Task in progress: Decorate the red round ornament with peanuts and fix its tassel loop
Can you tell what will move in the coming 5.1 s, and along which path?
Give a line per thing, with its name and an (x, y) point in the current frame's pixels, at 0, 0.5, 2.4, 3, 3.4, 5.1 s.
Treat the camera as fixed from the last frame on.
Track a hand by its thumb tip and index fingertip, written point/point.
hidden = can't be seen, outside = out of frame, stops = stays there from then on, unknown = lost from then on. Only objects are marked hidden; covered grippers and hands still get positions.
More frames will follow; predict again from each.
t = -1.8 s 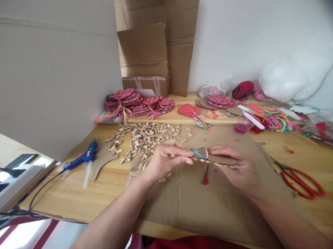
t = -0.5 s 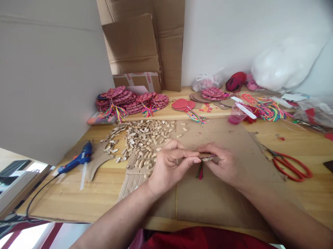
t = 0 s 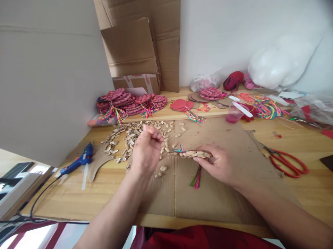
red peanut-covered ornament with tassel: (191, 154) (201, 156) (202, 140) (204, 138) stops
left hand: (152, 127)/(157, 138) (205, 157)/(204, 155) unknown
right hand: (196, 157)/(194, 154) (199, 158)/(198, 159) (206, 144)/(206, 142) (208, 141)/(209, 140) (206, 143)/(206, 140) (207, 140)/(206, 138)

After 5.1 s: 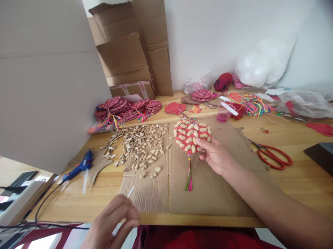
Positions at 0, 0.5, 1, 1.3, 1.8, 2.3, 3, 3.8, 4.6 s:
red peanut-covered ornament with tassel: (192, 136) (191, 137) (193, 136) (198, 143) (187, 161) (187, 163) (191, 172) (183, 141) (188, 139)
right hand: (195, 139)/(196, 137) (194, 140)/(196, 139) (195, 141)/(195, 136) (196, 146)/(198, 141) (190, 165)/(188, 154) (193, 153)/(192, 136) (195, 152)/(186, 146) (186, 159)/(181, 151) (194, 142)/(193, 147)

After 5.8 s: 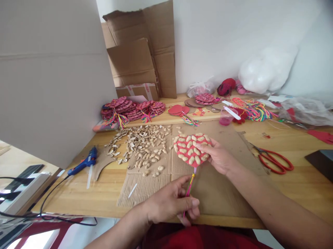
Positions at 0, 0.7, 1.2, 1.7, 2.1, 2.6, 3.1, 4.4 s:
red peanut-covered ornament with tassel: (193, 149) (192, 151) (194, 148) (198, 142) (197, 144) (199, 143) (201, 141) (198, 143)
left hand: (202, 204)/(202, 188) (181, 152)/(176, 143) (183, 149)/(179, 139) (176, 144)/(177, 144) (179, 141)/(181, 140) (180, 139)/(181, 140) (173, 139)/(173, 141) (179, 143)/(177, 144)
right hand: (195, 144)/(194, 139) (193, 148)/(196, 137) (195, 143)/(196, 136) (197, 142)/(198, 137) (196, 149)/(199, 139) (197, 148)/(201, 138) (199, 142)/(203, 135) (196, 145)/(199, 137)

